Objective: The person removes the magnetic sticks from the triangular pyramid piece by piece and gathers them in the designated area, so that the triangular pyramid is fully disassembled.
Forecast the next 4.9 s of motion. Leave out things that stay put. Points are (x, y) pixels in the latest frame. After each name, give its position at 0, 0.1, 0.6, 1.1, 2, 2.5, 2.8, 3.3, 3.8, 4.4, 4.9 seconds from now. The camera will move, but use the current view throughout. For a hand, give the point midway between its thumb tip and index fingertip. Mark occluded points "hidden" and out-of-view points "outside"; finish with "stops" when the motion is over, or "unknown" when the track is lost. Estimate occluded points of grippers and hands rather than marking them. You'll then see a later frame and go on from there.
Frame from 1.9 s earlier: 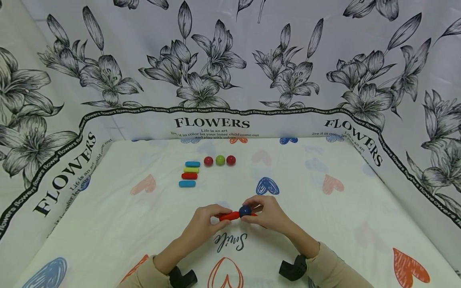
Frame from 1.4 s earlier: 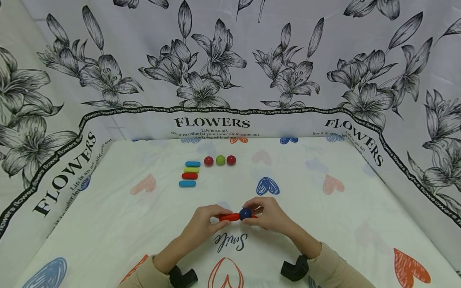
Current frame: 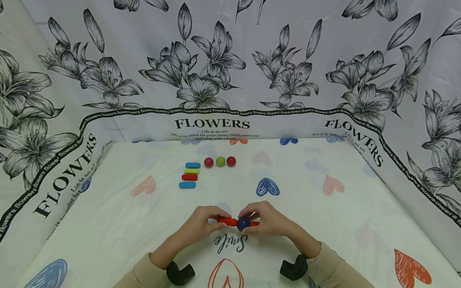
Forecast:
red magnetic stick: (227, 221) (224, 219) (195, 200) (186, 193) (185, 191) stops
dark blue magnetic ball: (243, 223) (244, 225) (250, 219) (250, 219) (248, 218) (247, 218) (246, 215) (243, 210) (241, 206) (239, 204) (235, 206)
red magnetic stick: (254, 224) (255, 225) (260, 221) (260, 220) (258, 219) (258, 219) (257, 216) (256, 210) (258, 214) (254, 213) (252, 215)
left hand: (224, 224) (220, 220) (191, 203) (182, 195) (181, 193) (180, 189) (179, 189) (193, 194) (211, 203) (229, 208) (232, 209)
right hand: (234, 227) (236, 227) (241, 222) (241, 221) (239, 222) (239, 221) (238, 218) (237, 212) (234, 208) (231, 204) (227, 206)

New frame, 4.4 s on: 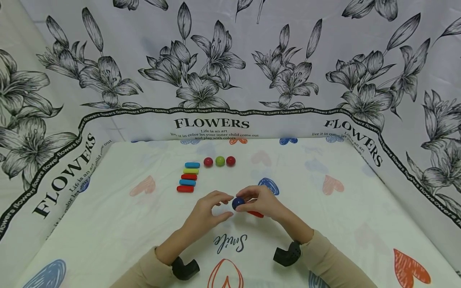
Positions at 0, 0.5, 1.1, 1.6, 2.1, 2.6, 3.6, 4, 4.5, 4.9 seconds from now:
dark blue magnetic ball: (238, 204) (235, 206) (233, 206) (228, 202) (230, 203) (220, 196) (232, 176) (238, 172) (243, 168) (246, 164)
red magnetic stick: (254, 213) (252, 215) (250, 212) (245, 203) (247, 204) (255, 203) (256, 203) (256, 202) (258, 202) (261, 201)
left hand: (229, 208) (232, 209) (231, 209) (227, 205) (228, 206) (218, 198) (230, 177) (235, 171) (239, 168) (242, 164)
right hand: (230, 204) (227, 206) (230, 207) (233, 206) (235, 206) (244, 206) (244, 206) (245, 206) (247, 205) (249, 204)

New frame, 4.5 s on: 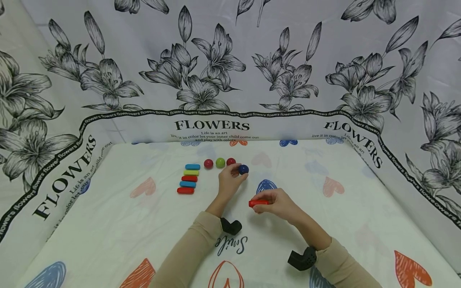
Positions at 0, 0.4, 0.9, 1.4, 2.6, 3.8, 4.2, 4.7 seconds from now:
red magnetic stick: (259, 203) (261, 203) (263, 202) (263, 203) (263, 199) (243, 196) (230, 197) (215, 196)
left hand: (240, 169) (242, 166) (245, 162) (244, 162) (241, 160) (226, 168) (223, 177) (223, 190)
right hand: (247, 206) (250, 206) (251, 206) (253, 206) (252, 202) (234, 197) (222, 198) (210, 194)

